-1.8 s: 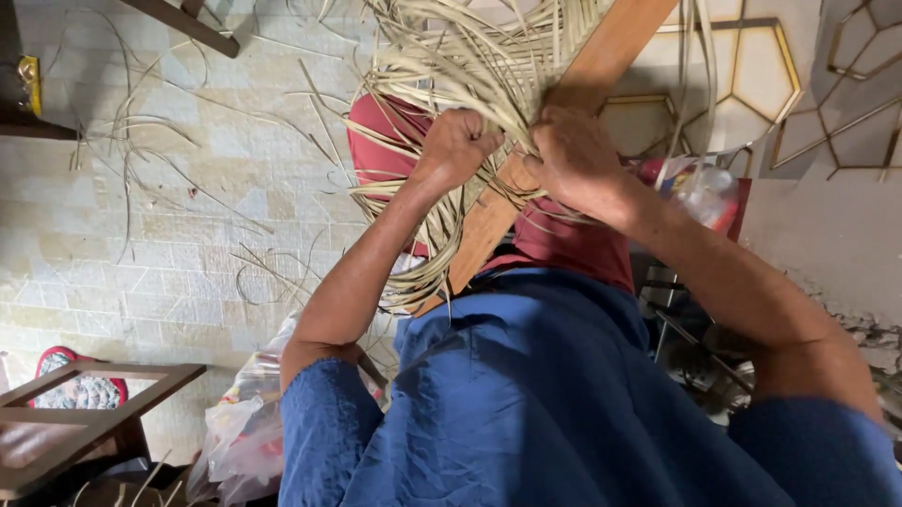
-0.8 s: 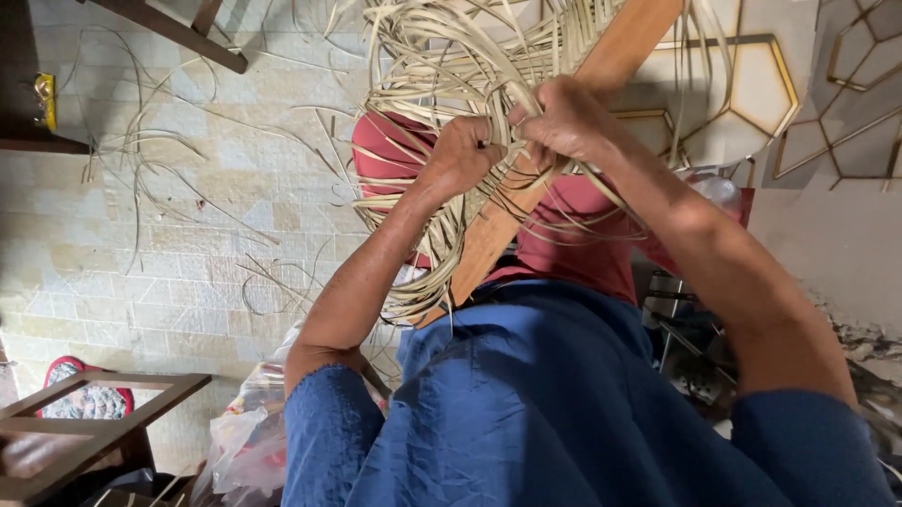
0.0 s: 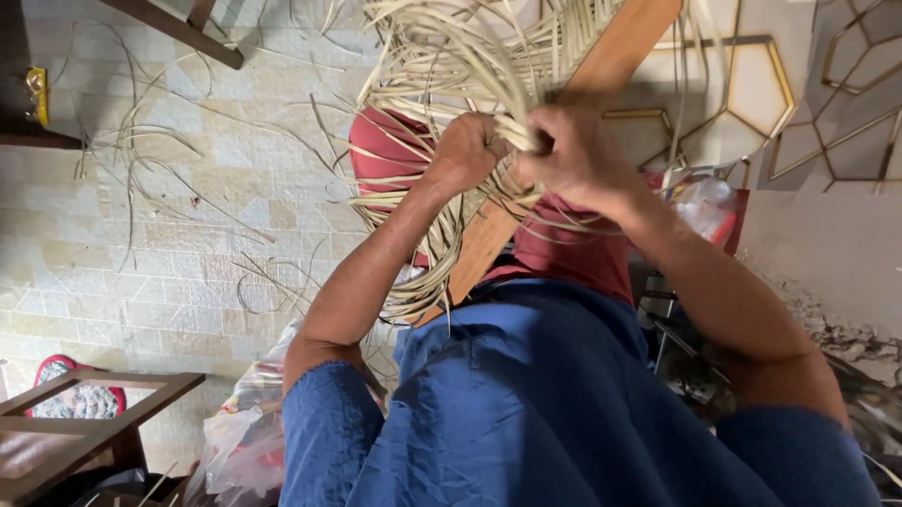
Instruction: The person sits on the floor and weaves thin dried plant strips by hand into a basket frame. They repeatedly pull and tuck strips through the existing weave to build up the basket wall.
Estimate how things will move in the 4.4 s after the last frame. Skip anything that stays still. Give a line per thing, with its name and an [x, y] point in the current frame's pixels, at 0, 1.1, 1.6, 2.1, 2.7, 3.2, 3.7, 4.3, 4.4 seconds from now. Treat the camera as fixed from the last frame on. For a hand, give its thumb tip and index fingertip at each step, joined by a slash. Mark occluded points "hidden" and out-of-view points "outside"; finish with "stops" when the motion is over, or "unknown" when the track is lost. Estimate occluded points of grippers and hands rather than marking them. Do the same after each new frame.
left hand: [512, 148]/[503, 152] [507, 147]/[492, 149] [515, 136]/[496, 149] [520, 150]/[510, 145] [521, 139]/[510, 137] outside [504, 152]/[477, 165] [507, 153]/[473, 142] [513, 151]/[497, 139]
right hand: [513, 180]/[540, 174] [520, 108]/[528, 120] [523, 125]/[527, 136] [691, 162]/[701, 154] [544, 205]/[561, 188] [554, 215]/[569, 228] [519, 135]/[524, 135] [522, 132]/[538, 133] [531, 128]/[535, 124]

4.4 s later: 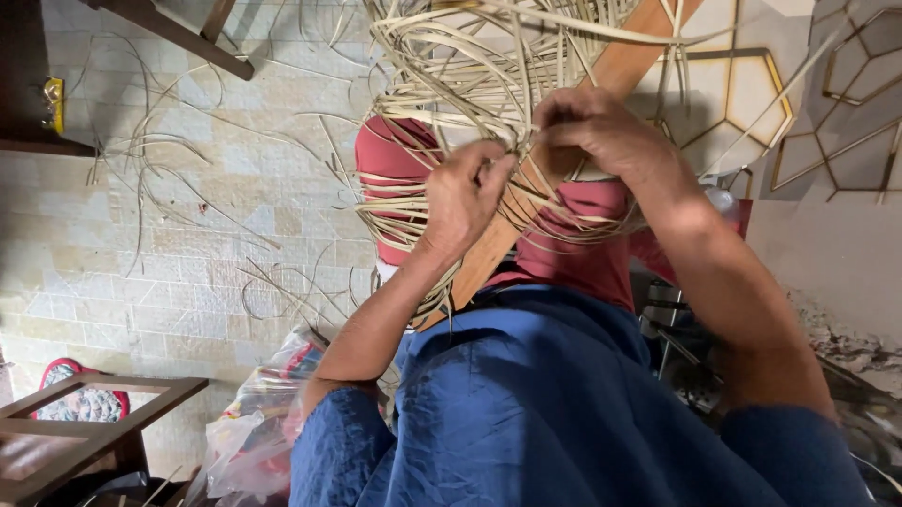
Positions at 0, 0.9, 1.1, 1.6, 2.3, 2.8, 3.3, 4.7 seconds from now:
left hand: [516, 161]/[500, 150] [71, 180]/outside [427, 132]/[433, 129] [502, 155]/[500, 165] [239, 235]/[252, 235] [480, 185]/[483, 185] [518, 158]/[501, 146] [513, 146]/[515, 130]
right hand: [533, 139]/[537, 135] [545, 132]/[531, 116] [556, 116]/[545, 113] [551, 118]/[546, 112] [545, 117]/[543, 119] [502, 152]/[503, 144] [514, 138]/[509, 137] [515, 144]/[516, 137]

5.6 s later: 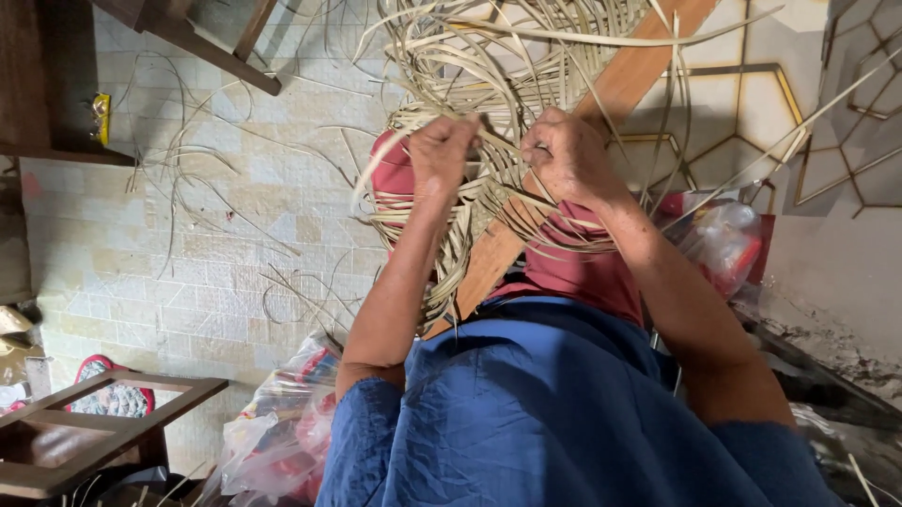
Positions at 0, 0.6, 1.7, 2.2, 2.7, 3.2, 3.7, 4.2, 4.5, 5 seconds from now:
woven panel of dried plant strips: [500, 132] [484, 132] [493, 138] [493, 141] stops
left hand: [477, 118]/[481, 136] [461, 141]/[462, 159] [503, 165]/[469, 163] [487, 173]/[489, 179] [486, 176]/[488, 180] [489, 178]/[484, 183] [501, 172]/[498, 174] [498, 172]/[494, 175] [496, 173]/[486, 180] [490, 170]/[494, 184]
right hand: [518, 156]/[523, 151] [486, 157]/[482, 157] [544, 125]/[534, 131] [543, 128]/[534, 130] [492, 144]/[494, 158] [497, 195]/[518, 206] [501, 189]/[510, 196] [519, 161]/[511, 161] [506, 126]/[497, 120] [509, 161]/[521, 165]

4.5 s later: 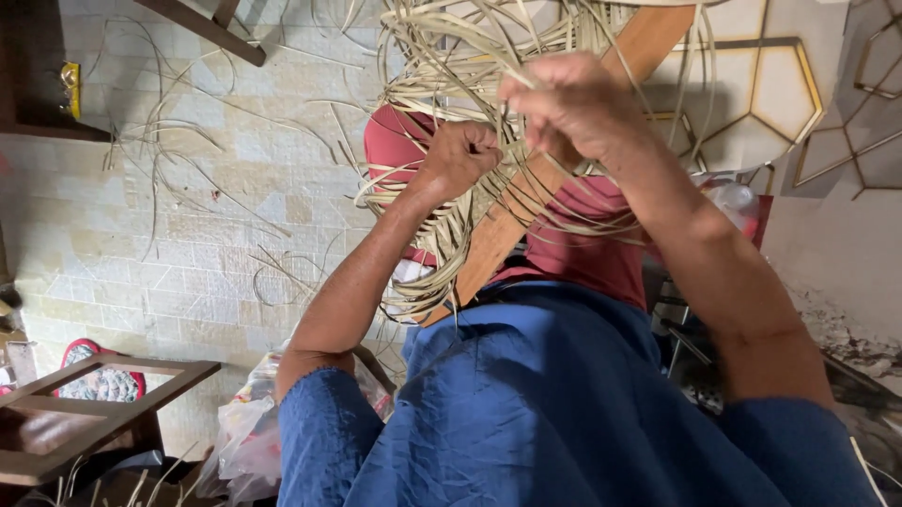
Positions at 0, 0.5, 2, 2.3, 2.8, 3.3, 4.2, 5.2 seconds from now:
left hand: [498, 153]/[487, 162] [491, 150]/[495, 165] [505, 147]/[495, 158] [509, 152]/[486, 164] [510, 147]/[498, 162] [528, 151]/[506, 162] [513, 150]/[502, 156] [528, 141]/[522, 147]
right hand: [511, 104]/[500, 97] [512, 142]/[524, 146] [527, 165]/[532, 166] [530, 100]/[533, 100] [519, 161]/[538, 167] [532, 181]/[559, 175] [532, 110]/[534, 118] [539, 141]/[546, 143]

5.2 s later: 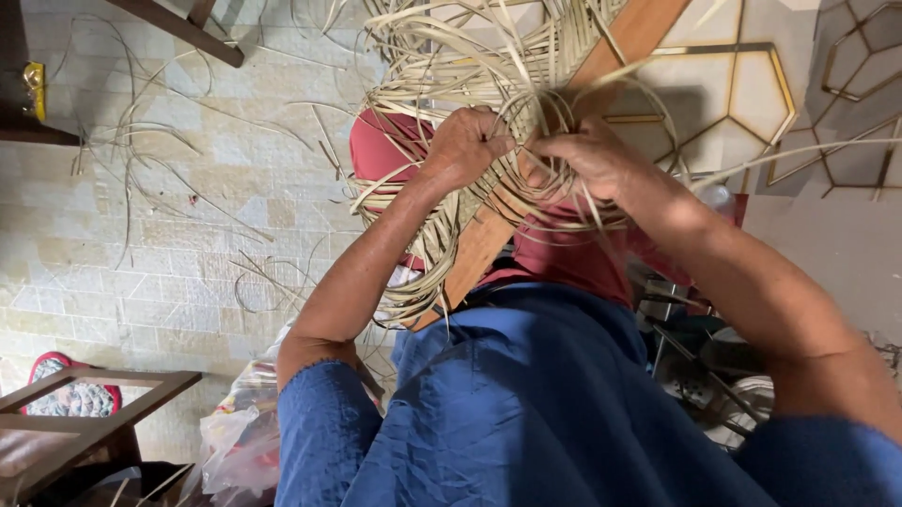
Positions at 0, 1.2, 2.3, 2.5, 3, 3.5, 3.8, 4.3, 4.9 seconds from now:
left hand: [513, 144]/[507, 150] [512, 149]/[495, 153] [514, 144]/[507, 154] [525, 144]/[509, 150] [519, 134]/[500, 142] outside outside [514, 149]/[478, 162] [543, 148]/[537, 120]
right hand: [524, 144]/[531, 146] [524, 118]/[516, 102] [540, 149]/[558, 150] [711, 108]/[713, 126] [586, 197]/[593, 173] [557, 208]/[572, 222] [560, 181]/[566, 195] [534, 116]/[536, 139] [556, 126]/[553, 123]

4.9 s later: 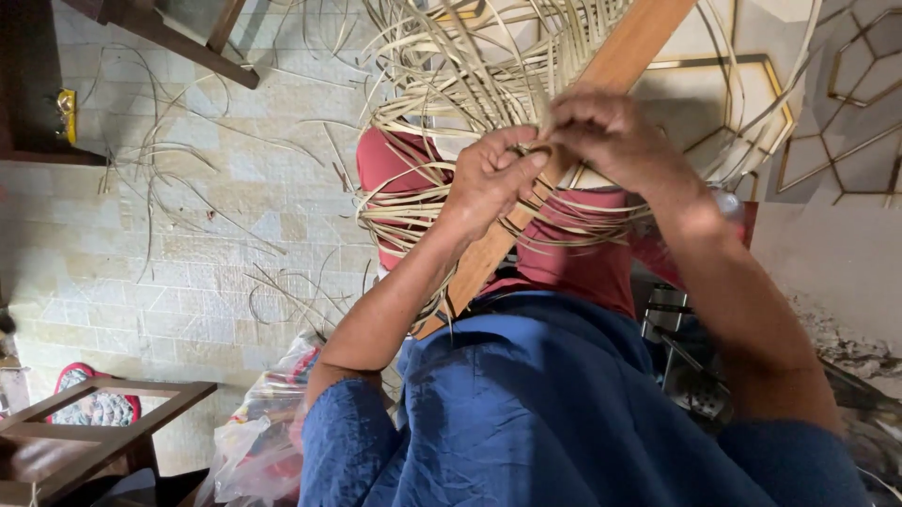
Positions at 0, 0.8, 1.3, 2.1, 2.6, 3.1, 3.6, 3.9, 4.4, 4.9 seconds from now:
left hand: [539, 159]/[532, 132] [521, 143]/[505, 140] [495, 150]/[473, 169] [477, 165]/[485, 162] [488, 161]/[494, 163] [490, 158]/[490, 160] [492, 159]/[488, 162] [484, 162]/[472, 170] [496, 157]/[488, 168] [497, 158]/[481, 167]
right hand: [550, 138]/[548, 135] [561, 131]/[554, 123] [560, 134]/[550, 118] [495, 110]/[502, 110] [494, 189]/[500, 188] [499, 182]/[506, 175] [512, 147]/[499, 142] [500, 115]/[502, 122] [501, 169]/[523, 172] [522, 178]/[539, 181]

